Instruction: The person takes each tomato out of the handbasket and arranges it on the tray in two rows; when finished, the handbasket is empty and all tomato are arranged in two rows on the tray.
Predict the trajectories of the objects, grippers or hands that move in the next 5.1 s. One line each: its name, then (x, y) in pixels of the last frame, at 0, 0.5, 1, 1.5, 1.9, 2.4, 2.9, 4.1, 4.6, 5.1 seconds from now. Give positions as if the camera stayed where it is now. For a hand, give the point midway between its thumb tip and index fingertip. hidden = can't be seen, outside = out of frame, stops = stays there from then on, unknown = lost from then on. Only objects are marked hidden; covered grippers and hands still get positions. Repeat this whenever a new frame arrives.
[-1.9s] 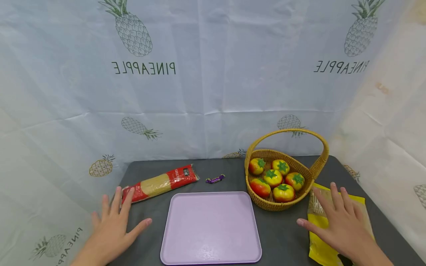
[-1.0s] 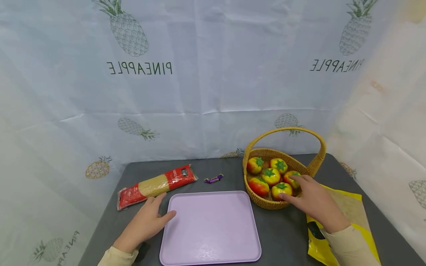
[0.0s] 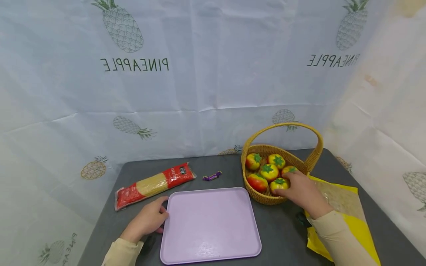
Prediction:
yellow-red tomato: (279, 186) (280, 186) (281, 181) (253, 176) (224, 181) (197, 192) (187, 200) (184, 204) stops
right hand: (280, 187) (279, 187) (281, 182) (254, 177) (223, 183) (195, 195) (184, 202) stops

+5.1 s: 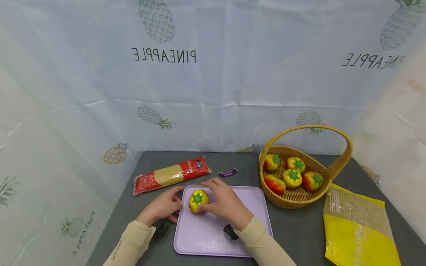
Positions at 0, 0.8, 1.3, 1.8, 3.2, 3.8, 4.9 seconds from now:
yellow-red tomato: (292, 178) (292, 178) (292, 178) (293, 177) (293, 172) (269, 174) (227, 197)
right hand: (198, 198) (256, 186) (293, 180) (294, 179) (293, 172) (270, 175) (225, 200)

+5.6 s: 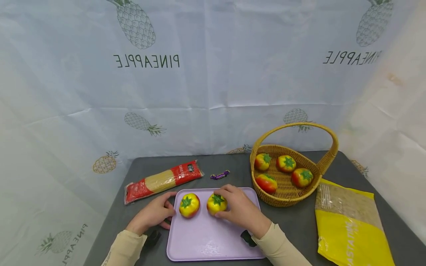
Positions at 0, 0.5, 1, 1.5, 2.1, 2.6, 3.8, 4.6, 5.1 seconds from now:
right hand: (214, 206) (214, 209) (213, 208) (215, 206) (258, 181) (272, 179) (269, 181) (270, 176) (263, 176)

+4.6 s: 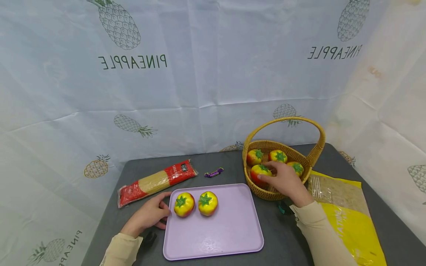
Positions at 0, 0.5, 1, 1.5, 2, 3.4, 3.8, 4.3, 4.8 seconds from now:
yellow-red tomato: (260, 174) (254, 172) (238, 185) (233, 193) (232, 197) stops
right hand: (262, 172) (255, 172) (239, 187) (233, 196) (232, 200) (232, 202) (232, 202) (233, 200) (263, 182)

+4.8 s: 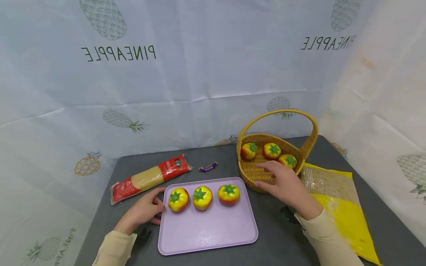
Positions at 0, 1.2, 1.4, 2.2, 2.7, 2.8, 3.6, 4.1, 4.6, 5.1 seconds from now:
yellow-red tomato: (287, 163) (286, 164) (285, 164) (284, 164) (270, 164) (263, 165) (200, 207) (185, 225) (178, 231) (177, 232)
right hand: (257, 177) (286, 165) (285, 165) (283, 164) (268, 165) (262, 167) (196, 213) (179, 232) (171, 238) (169, 239)

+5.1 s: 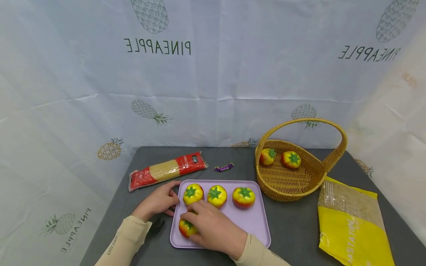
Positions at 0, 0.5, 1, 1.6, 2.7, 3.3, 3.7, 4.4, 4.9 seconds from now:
right hand: (183, 232) (183, 228) (194, 218) (265, 177) (295, 155) (297, 158) (293, 159) stops

